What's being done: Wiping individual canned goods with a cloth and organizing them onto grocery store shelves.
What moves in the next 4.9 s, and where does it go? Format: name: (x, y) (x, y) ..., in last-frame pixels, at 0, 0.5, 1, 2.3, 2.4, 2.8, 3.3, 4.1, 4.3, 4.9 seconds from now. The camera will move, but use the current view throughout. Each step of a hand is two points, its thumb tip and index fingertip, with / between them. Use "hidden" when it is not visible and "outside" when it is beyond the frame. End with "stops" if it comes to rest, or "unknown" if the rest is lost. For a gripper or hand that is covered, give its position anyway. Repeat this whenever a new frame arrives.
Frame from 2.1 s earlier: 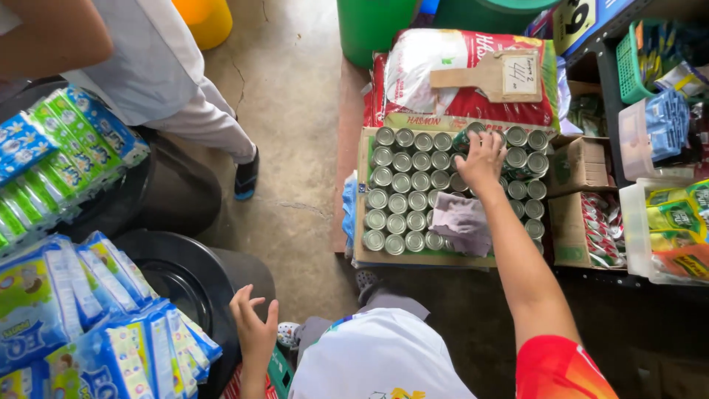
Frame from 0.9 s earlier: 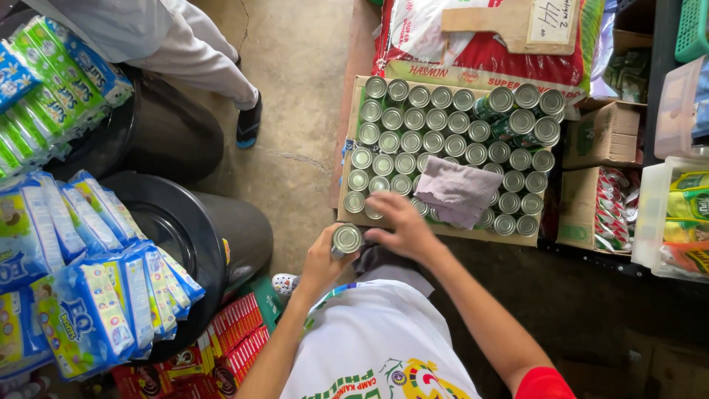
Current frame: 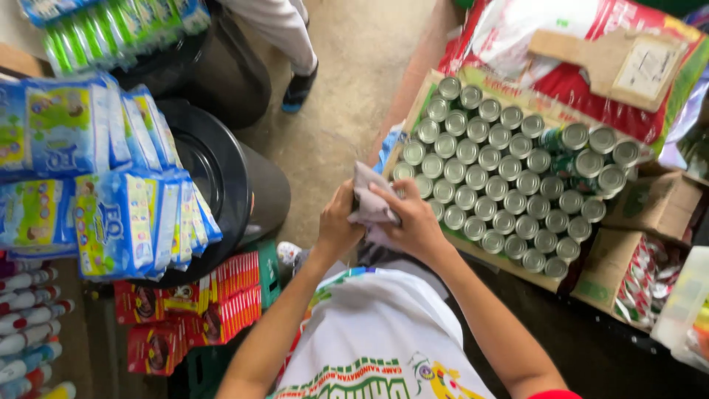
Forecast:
green KIM can: (357, 202) hidden hidden (358, 200) (350, 184) (349, 189) (341, 179) (350, 190) (346, 166) (341, 183)
pale lilac cloth: (374, 199) (364, 211) (373, 195) (387, 166) (379, 183) (377, 175) (367, 185) (377, 175) (347, 199) (359, 186)
left hand: (371, 210)/(360, 182) (372, 214)/(354, 178) (374, 208)/(354, 176) (346, 180)/(361, 161) (332, 175)/(352, 164) (333, 173)/(355, 160) (331, 177)/(344, 162) (330, 175)/(354, 169) (337, 188)/(354, 176) (334, 177)/(357, 167)
right hand: (381, 223)/(371, 186) (378, 238)/(353, 207) (386, 219)/(364, 185) (377, 177)/(371, 167) (365, 199)/(368, 183) (368, 181)/(365, 168) (355, 198)/(365, 163) (369, 179)/(363, 172) (353, 226)/(331, 201) (355, 202)/(354, 164)

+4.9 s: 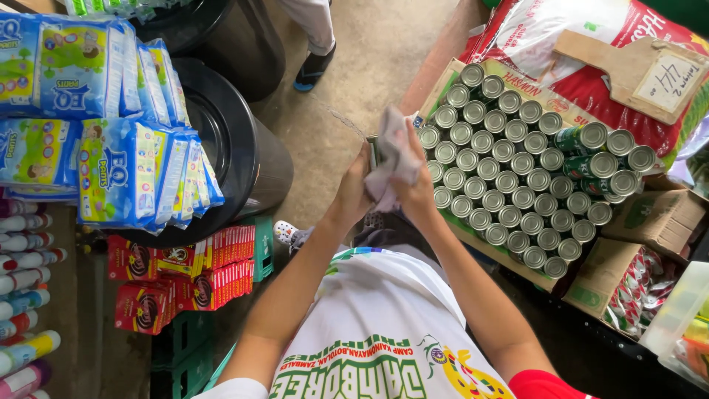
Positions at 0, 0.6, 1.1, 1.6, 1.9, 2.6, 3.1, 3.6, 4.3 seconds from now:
green KIM can: (373, 155) (377, 161) (391, 160) (372, 144) (371, 141) (391, 156) (424, 202) (362, 205) (215, 236)
pale lilac cloth: (394, 158) (401, 151) (416, 154) (389, 177) (391, 183) (414, 163) (475, 165) (501, 220) (501, 220)
left hand: (368, 147)/(391, 141) (357, 140)/(391, 137) (391, 154)/(402, 156) (357, 134)/(396, 142) (355, 135)/(393, 143) (399, 178)/(390, 136) (422, 213)/(431, 176) (335, 192)/(379, 177) (191, 241)/(219, 222)
right hand: (389, 173)/(395, 134) (395, 160)/(394, 142) (418, 149)/(407, 146) (386, 192)/(387, 155) (389, 197)/(388, 177) (416, 186)/(413, 162) (476, 166)/(485, 146) (433, 171)/(433, 157) (205, 228)/(197, 198)

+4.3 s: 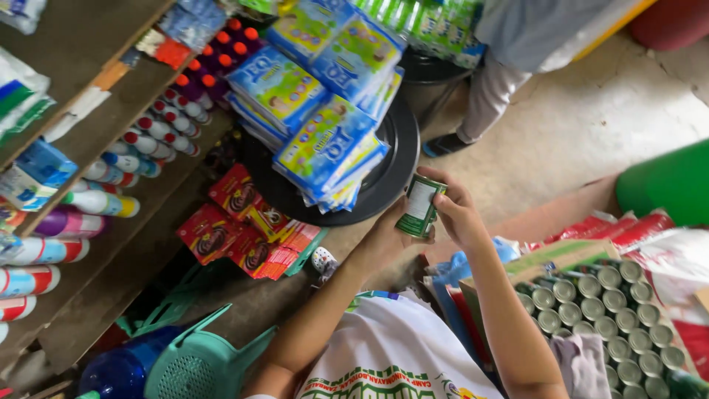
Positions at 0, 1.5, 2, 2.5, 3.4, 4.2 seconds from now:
green KIM can: (421, 206) outside hidden hidden hidden hidden
left hand: (403, 197)/(425, 197) outside outside unknown
right hand: (437, 197)/(422, 169) outside unknown

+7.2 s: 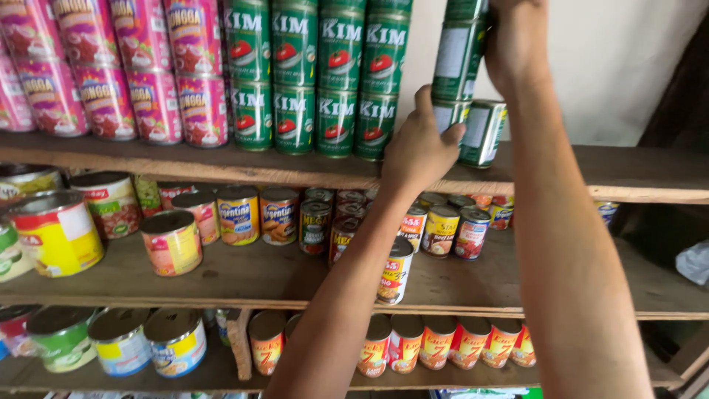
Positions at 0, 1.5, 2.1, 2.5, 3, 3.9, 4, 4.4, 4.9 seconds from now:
green KIM can: (449, 120) (445, 124) (445, 124) (440, 128) (437, 122) (432, 125) (431, 126) (422, 123) (406, 120)
green KIM can: (456, 61) (461, 71) (461, 71) (455, 83) (451, 86) (442, 82) (441, 82) (437, 81) (419, 59)
left hand: (460, 127)/(430, 90) (416, 138)/(394, 92) (247, 175)/(229, 162) (253, 182)/(233, 165) (252, 177)/(237, 160) (255, 180)/(240, 159) (254, 179)/(239, 158) (246, 173)/(238, 155) (243, 178)/(236, 151)
right hand: outside (475, 126)/(502, 101) (499, 126)/(533, 82) (421, 124)/(473, 99) (434, 115)/(452, 94) (422, 121)/(437, 93) (420, 113)/(441, 90) (412, 103)/(439, 102) (399, 104)/(424, 107)

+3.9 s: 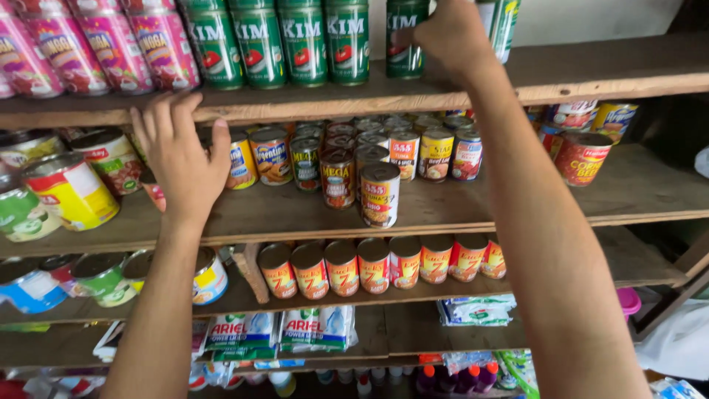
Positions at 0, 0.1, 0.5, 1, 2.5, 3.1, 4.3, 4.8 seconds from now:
green KIM can: (405, 40) (405, 40) (398, 38) (381, 37) (374, 33) stops
left hand: (218, 124)/(196, 104) (216, 124)/(195, 102) (206, 119)/(192, 99) (203, 124)/(187, 95) (220, 129)/(191, 93) (220, 133)/(195, 103) stops
right hand: (394, 35)/outside (391, 26)/outside (385, 16)/(417, 9) (373, 19)/(403, 19) (366, 20)/(399, 1) (368, 21)/outside (375, 13)/(394, 1) (368, 23)/outside

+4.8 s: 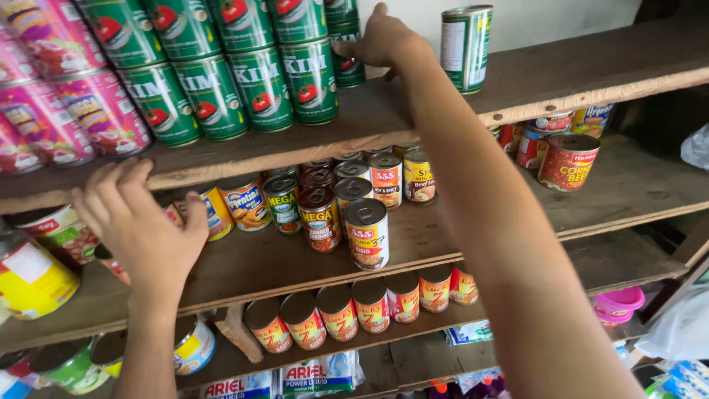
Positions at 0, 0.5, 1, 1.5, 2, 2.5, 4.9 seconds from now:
green KIM can: (341, 11) (328, 5) (328, 5) (328, 5) (328, 5) (328, 5) hidden
green KIM can: (465, 50) (466, 60) (422, 65) (387, 64) (352, 60) (348, 60) hidden
left hand: (185, 198)/(148, 176) (192, 201)/(146, 178) (189, 202)/(143, 178) (177, 199)/(130, 176) stops
right hand: (336, 46)/(383, 4) (456, 37)/outside (416, 57)/(442, 18) (389, 84)/(400, 44) (361, 72)/(367, 44) (357, 78)/(360, 61) outside

